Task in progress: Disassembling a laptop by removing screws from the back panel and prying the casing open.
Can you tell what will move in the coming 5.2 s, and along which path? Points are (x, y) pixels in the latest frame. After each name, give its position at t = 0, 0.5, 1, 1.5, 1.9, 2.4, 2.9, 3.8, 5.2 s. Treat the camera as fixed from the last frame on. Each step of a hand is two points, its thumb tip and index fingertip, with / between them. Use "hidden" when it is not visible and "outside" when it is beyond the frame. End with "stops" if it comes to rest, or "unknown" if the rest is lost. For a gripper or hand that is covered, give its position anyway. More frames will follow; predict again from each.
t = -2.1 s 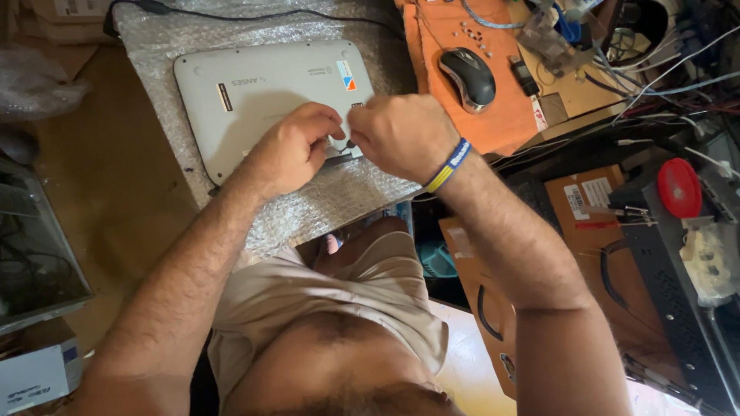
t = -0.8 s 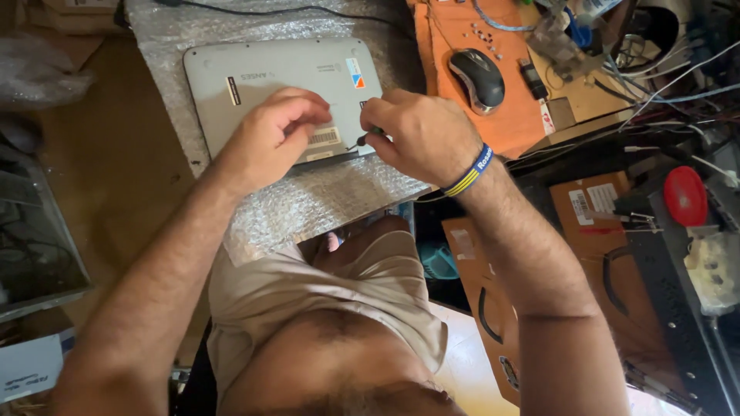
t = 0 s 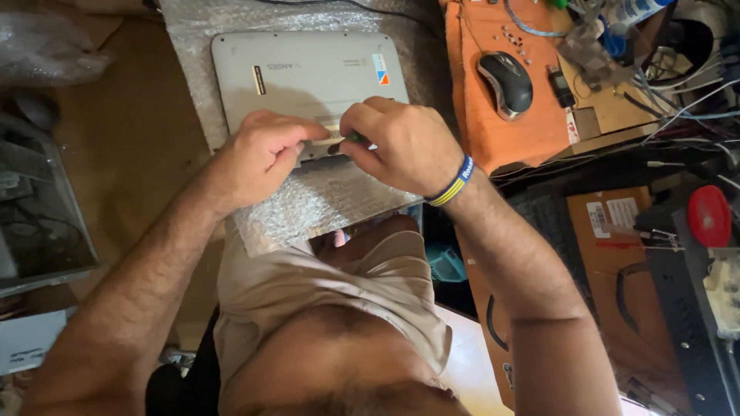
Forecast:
green and black screwdriver: (348, 141) (396, 130) (399, 130) (396, 131) (397, 131) (395, 131) (384, 138) (394, 132) (340, 138)
right hand: (346, 146)/(350, 132) (393, 133)/(401, 117) (394, 134)/(403, 120) (393, 134)/(400, 120) (394, 133)/(402, 119) (392, 133)/(399, 120) (389, 131)/(405, 124) (398, 138)/(396, 125) (337, 147)/(341, 131)

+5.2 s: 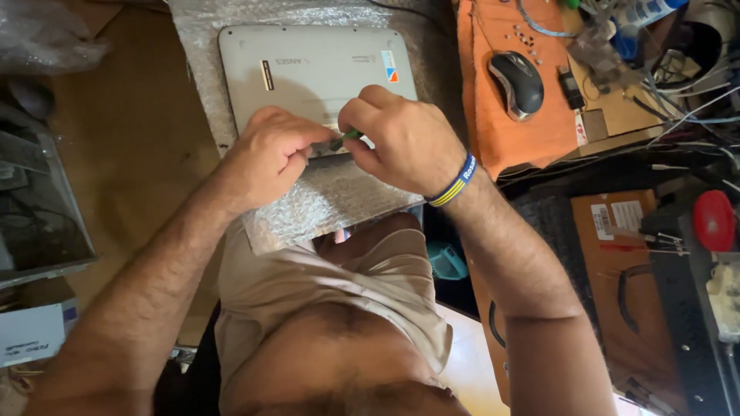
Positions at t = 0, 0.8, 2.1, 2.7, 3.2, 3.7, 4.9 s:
green and black screwdriver: (349, 136) (323, 144) hidden hidden hidden hidden (331, 143)
left hand: (313, 150)/(333, 137) (326, 152)/(336, 140) (347, 153)/(338, 155) (354, 163)/(341, 145) (350, 150)/(339, 140) (348, 153)/(344, 145) (299, 135)/(310, 121)
right hand: (347, 146)/(351, 129) (331, 135)/(347, 124) (325, 140)/(328, 142) (312, 162)/(319, 130) (323, 146)/(324, 124) (326, 145)/(330, 135) (337, 145)/(333, 125)

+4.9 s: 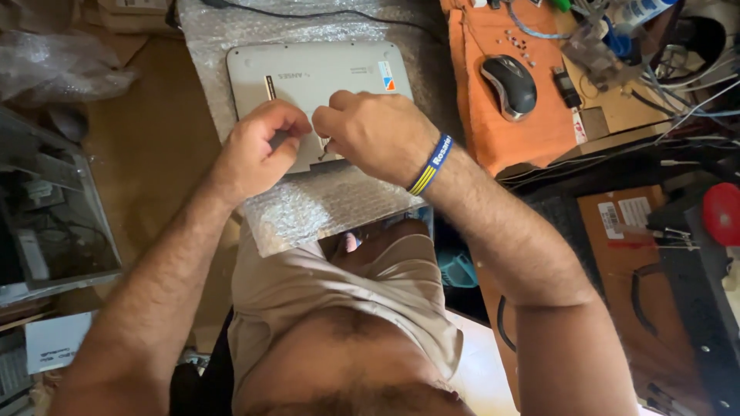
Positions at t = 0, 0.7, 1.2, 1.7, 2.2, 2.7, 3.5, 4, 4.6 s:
green and black screwdriver: (327, 147) (339, 134) (428, 162) (449, 203) (450, 203) (442, 156) (407, 137) (405, 136) (397, 130)
left hand: (299, 141)/(308, 127) (322, 160)/(322, 142) (379, 82)/(382, 74) (523, 47)/(519, 41) (530, 9)/(529, 4) (298, 152)/(298, 133) (246, 174)/(249, 160) (247, 172)/(249, 160) (348, 143)/(357, 125)
right hand: (333, 149)/(328, 129) (339, 137)/(347, 116) (429, 170)/(426, 158) (454, 207)/(448, 202) (456, 202)/(458, 202) (442, 161)/(452, 154) (401, 136)/(415, 129) (400, 134)/(413, 129) (402, 139)/(399, 118)

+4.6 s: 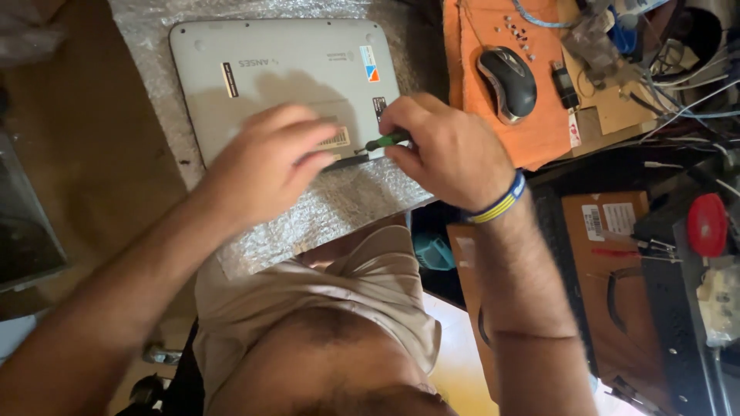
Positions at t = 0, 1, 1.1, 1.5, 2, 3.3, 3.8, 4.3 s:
green and black screwdriver: (386, 141) (378, 126) (378, 128) (378, 133) (380, 134) (378, 137) (378, 136) (330, 135)
left hand: (329, 156)/(339, 133) (392, 164)/(380, 119) (377, 154)/(378, 129) (345, 109)/(366, 108) (351, 118)/(381, 127) (353, 136)/(360, 154) (352, 139)/(379, 143) (180, 99)/(286, 97)
right hand: (391, 151)/(389, 128) (347, 141)/(386, 102) (362, 123)/(357, 104) (384, 127)/(384, 117) (388, 130)/(395, 112) (386, 134)/(394, 117) (388, 133)/(394, 116) (333, 139)/(343, 117)

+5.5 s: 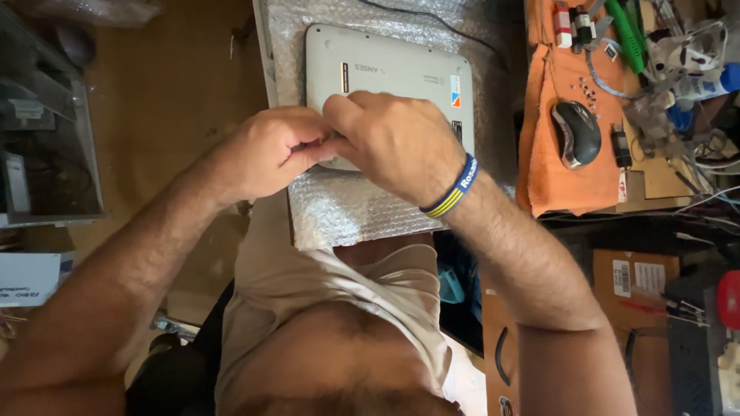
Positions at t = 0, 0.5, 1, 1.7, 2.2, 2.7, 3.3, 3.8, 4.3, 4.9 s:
green and black screwdriver: (333, 136) hidden hidden hidden (340, 144) (345, 142) (415, 137) (522, 235) (525, 240) (455, 132)
left hand: (338, 150)/(329, 153) (347, 159)/(328, 143) (339, 151)/(339, 144) (342, 161)/(346, 147) (315, 156)/(333, 130) (305, 148)/(329, 141) (359, 142)/(355, 132) (599, 92)/(592, 86) (630, 64)/(631, 59) (335, 21)/(346, 18)
right hand: (314, 148)/(349, 124) (332, 148)/(323, 142) (343, 133)/(313, 128) (334, 149)/(339, 137) (352, 139)/(339, 132) (364, 138)/(340, 128) (423, 145)/(419, 124) (531, 243)/(519, 234) (531, 248)/(526, 236) (466, 139)/(471, 129)

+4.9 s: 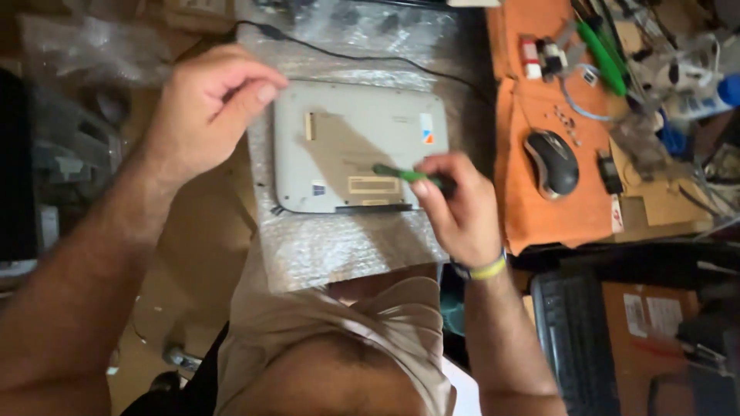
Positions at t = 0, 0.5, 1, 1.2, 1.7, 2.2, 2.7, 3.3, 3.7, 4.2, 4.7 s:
green and black screwdriver: (407, 176) (323, 93) (297, 61) (292, 58) (294, 32) (294, 42) (293, 52) hidden hidden hidden hidden
left hand: (273, 85)/(284, 82) (227, 113)/(239, 109) (253, 73)/(263, 67) (267, 62)/(273, 56) (295, 65)/(288, 63) (300, 56)/(282, 71) (314, 71)/(285, 50) (305, 59)/(272, 66) (316, 65)/(293, 58) (300, 70)/(298, 64) (306, 65)/(294, 72)
right hand: (417, 182)/(424, 171) (329, 87)/(337, 80) (304, 52)/(316, 48) (292, 44)/(313, 38) (292, 40)/(287, 29) (297, 48)/(313, 34) (312, 59)/(287, 41) (274, 54)/(301, 29) (284, 40)/(308, 40) (287, 52)/(270, 39) (277, 46)/(295, 26)

